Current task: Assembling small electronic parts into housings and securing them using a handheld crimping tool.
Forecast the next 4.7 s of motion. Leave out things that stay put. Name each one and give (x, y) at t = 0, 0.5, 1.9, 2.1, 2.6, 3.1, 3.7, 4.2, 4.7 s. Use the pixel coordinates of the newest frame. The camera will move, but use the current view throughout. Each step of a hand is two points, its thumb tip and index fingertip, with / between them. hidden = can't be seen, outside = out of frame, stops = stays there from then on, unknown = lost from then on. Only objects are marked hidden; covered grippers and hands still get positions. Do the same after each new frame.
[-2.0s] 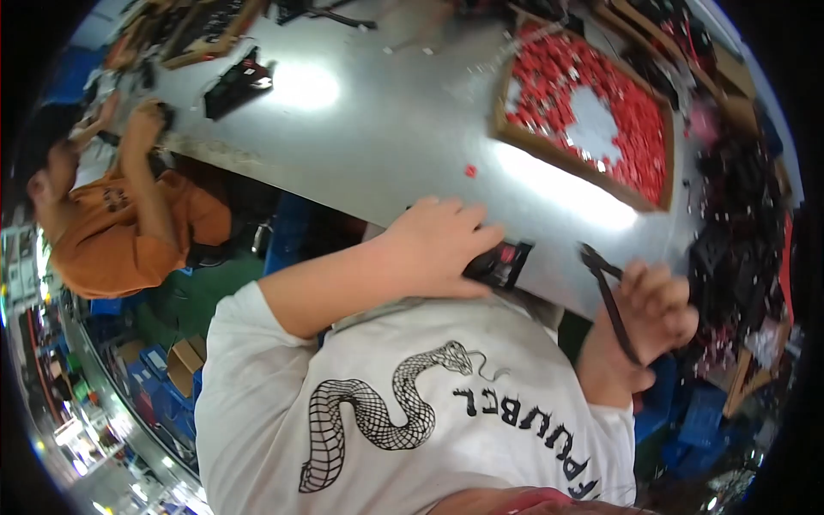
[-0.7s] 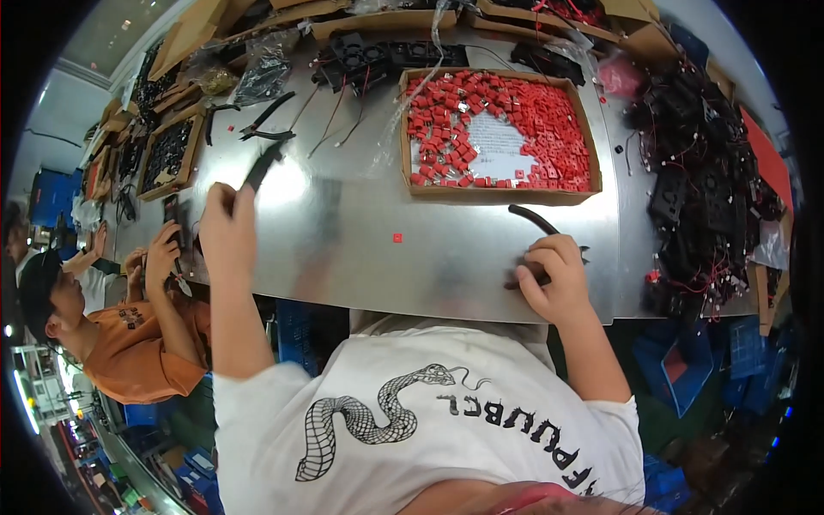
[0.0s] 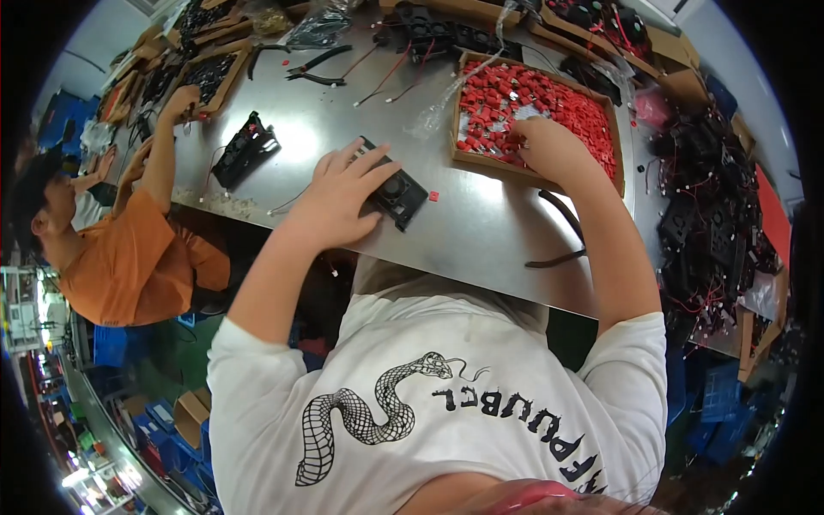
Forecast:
black fan housing: (386, 184) (389, 188) (460, 231) (459, 230) (414, 199) (386, 189) (216, 144) stops
black fan housing: hidden hidden hidden hidden hidden hidden (406, 31) (407, 30) (323, 53)
red terminal with metal pins: hidden hidden (484, 255) (484, 254) (494, 232) (505, 244) (505, 251) (508, 246) (513, 246)
left hand: (379, 205)/(390, 167) (385, 219)/(377, 164) (457, 279)/(466, 212) (455, 277)/(464, 212) (430, 192)/(417, 194) (408, 210)/(371, 178) (302, 110)/(274, 80) (411, 57)/(407, 26) (335, 37)/(343, 63)
right hand: (526, 151)/(514, 135) (531, 136)/(535, 130) (491, 272)/(515, 272) (490, 271)/(512, 269) (494, 247)/(511, 243) (508, 252)/(507, 232) (513, 256)/(510, 245) (512, 250)/(513, 240) (519, 253)/(520, 242)

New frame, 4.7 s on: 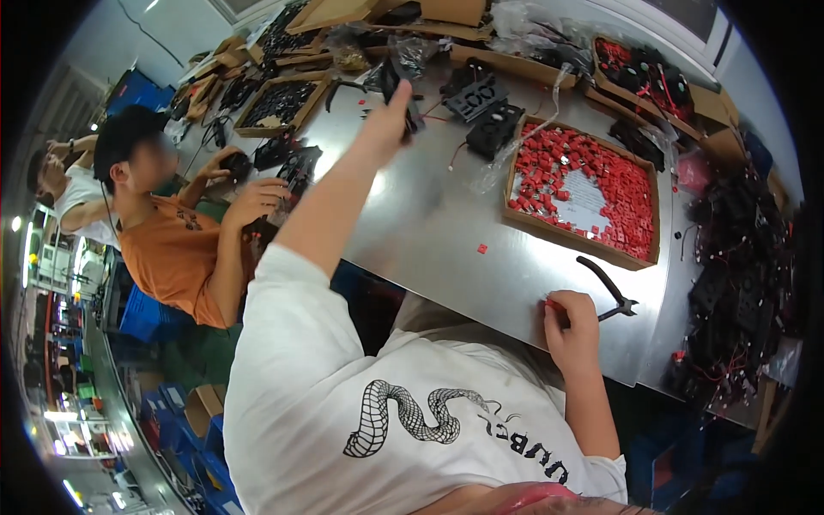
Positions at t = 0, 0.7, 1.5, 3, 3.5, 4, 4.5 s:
black fan housing: (399, 100) (551, 252) (521, 311) (510, 317) (511, 315) (503, 305) (503, 302)
red terminal with metal pins: (548, 303) (621, 234) (599, 282) (533, 314) (533, 311) (520, 297) hidden
left hand: (411, 87)/(417, 112) (530, 358)/(535, 333) (506, 339)/(523, 279) (494, 347)/(522, 282) (499, 349)/(527, 282) (493, 329)/(513, 274) (498, 325)/(514, 276)
right hand: (554, 309)/(555, 299) (618, 243)/(619, 227) (592, 291)/(603, 280) (528, 324)/(554, 317) (525, 324)/(551, 334) (525, 311)/(538, 305) (530, 309)/(531, 287)

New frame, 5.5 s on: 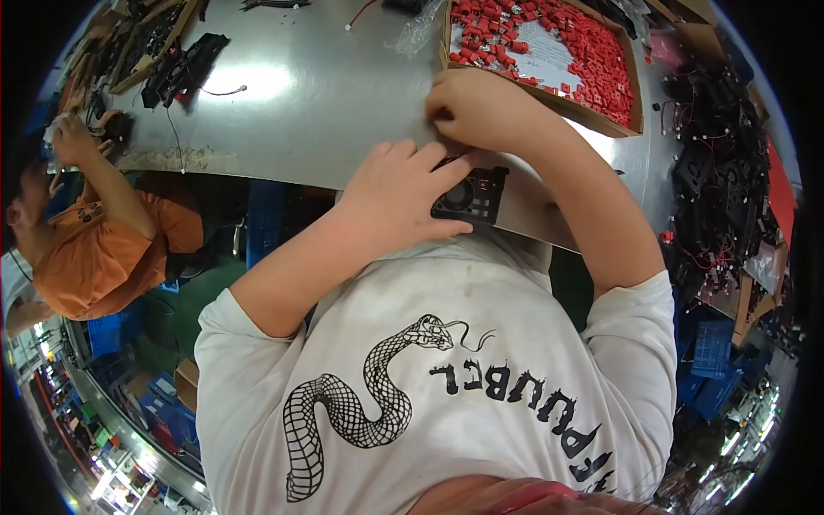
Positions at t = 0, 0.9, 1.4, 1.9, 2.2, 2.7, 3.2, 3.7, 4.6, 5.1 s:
black crimping pliers: (593, 166) (593, 166) (593, 166) (593, 166) (593, 166) (599, 186) (572, 196) (561, 181) (572, 187) (566, 189)
black fan housing: (457, 193) (474, 186) (477, 186) (476, 188) (475, 187) (477, 186) (490, 192) stops
left hand: (458, 227)/(471, 162) (475, 215)/(482, 152) (473, 213)/(480, 151) (476, 215)/(479, 156) (475, 214)/(479, 155) (472, 214)/(479, 157) (481, 218)/(495, 163) (480, 216)/(491, 163) (477, 219)/(491, 163) (485, 220)/(493, 163)
right hand: (446, 121)/(443, 118) (512, 188)/(514, 176) (514, 186)/(515, 184) (513, 192)/(518, 192) (515, 194)/(516, 189) (560, 205)/(582, 153) (676, 228)/(616, 222) (654, 183)/(589, 180) (675, 221)/(614, 158) (665, 222)/(613, 147)

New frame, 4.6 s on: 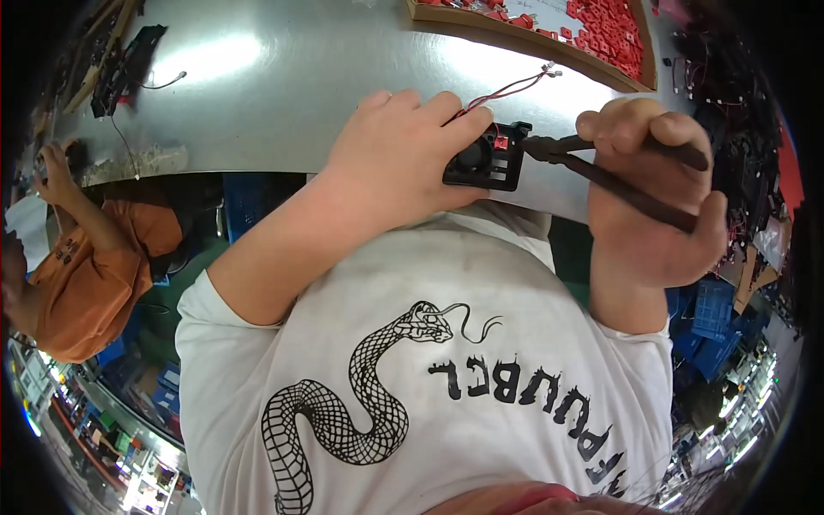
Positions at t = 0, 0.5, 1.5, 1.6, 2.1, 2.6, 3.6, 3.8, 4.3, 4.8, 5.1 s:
black crimping pliers: (592, 158) (582, 158) (586, 169) (587, 173) (576, 170) (575, 164) (593, 153) (586, 153) (580, 184) (586, 193) (587, 180)
black fan housing: (476, 154) (481, 156) (496, 160) (498, 161) (495, 157) (493, 157) (495, 163) (493, 163) (496, 161) stops
small red square cap: (501, 143) (506, 142) (522, 148) (522, 149) (518, 147) (518, 147) (521, 152) (519, 152) (522, 148) stops
left hand: (469, 188)/(484, 120) (478, 189)/(485, 120) (489, 191)/(501, 126) (487, 189)/(505, 123) (488, 189)/(496, 127) (486, 188)/(496, 124) (487, 192)/(502, 128) stops
right hand: (720, 222)/(654, 130) (704, 216)/(648, 111) (678, 269)/(637, 149) (678, 286)/(648, 160) (666, 264)/(624, 147) (659, 246)/(617, 142) (713, 195)/(684, 102) (707, 196)/(677, 101) (644, 303)/(668, 171) (668, 341)/(689, 171) (695, 282)/(664, 199)

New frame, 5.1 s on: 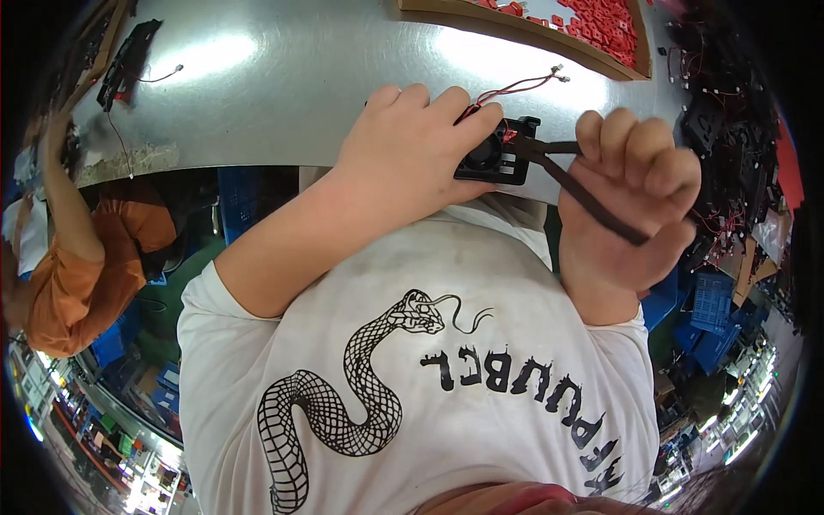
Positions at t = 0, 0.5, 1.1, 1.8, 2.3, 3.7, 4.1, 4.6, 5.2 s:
black crimping pliers: (569, 165) (572, 173) (558, 100) (559, 109) (557, 110) (568, 112) (578, 117) stops
black fan housing: (129, 63) (129, 63) (129, 63) (129, 63) (159, 192) hidden hidden hidden hidden
black fan housing: (484, 149) (344, 114) (124, 66) stops
black fan housing: hidden outside outside outside outside (346, 67) (395, 79) (393, 70) (430, 113)
small red square cap: (509, 135) (358, 91) hidden hidden hidden hidden hidden hidden hidden
left hand: (477, 181)/(487, 116) (343, 147)/(334, 74) outside (189, 21)/(147, 27) (169, 218)/(153, 210) (360, 93)/(374, 1) (379, 130)/(359, 49) (401, 108)/(382, 33) (425, 157)/(426, 63)
right hand: (685, 268)/(650, 181) (526, 249)/(556, 205) (521, 136)/(527, 108) (527, 133)/(528, 118) (529, 141)/(532, 123) (526, 132)/(532, 125) (566, 53)/(570, 41) outside (478, 120)/(473, 99)

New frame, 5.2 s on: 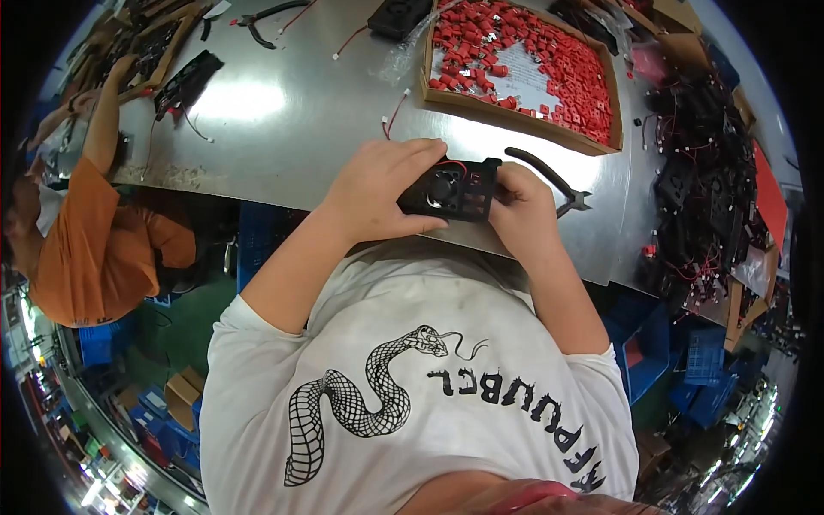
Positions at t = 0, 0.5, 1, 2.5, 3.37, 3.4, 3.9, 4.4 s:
black crimping pliers: (559, 188) (559, 188) (559, 188) (559, 188) (559, 188) (559, 188) (553, 232) (566, 197)
black fan housing: (445, 188) (452, 196) (434, 192) (456, 196) (459, 195) (460, 196) (453, 193) (474, 200)
red terminal with metal pins: (475, 179) (482, 187) (458, 186) hidden hidden hidden hidden hidden
small red square cap: hidden hidden hidden (504, 180) (485, 186) (485, 187) (480, 184) (500, 194)
left hand: (437, 223)/(445, 148) (443, 237)/(457, 160) (428, 224)/(440, 161) (449, 226)/(459, 165) (448, 227)/(463, 165) (449, 227)/(463, 165) (445, 223)/(459, 162) (462, 231)/(478, 173)
right hand: (481, 196)/(479, 179) (484, 198)/(485, 188) (487, 203)/(494, 181) (515, 183)/(511, 164) (494, 200)/(490, 189) (494, 202)/(489, 189) (512, 270)/(528, 213) (685, 233)/(584, 195)

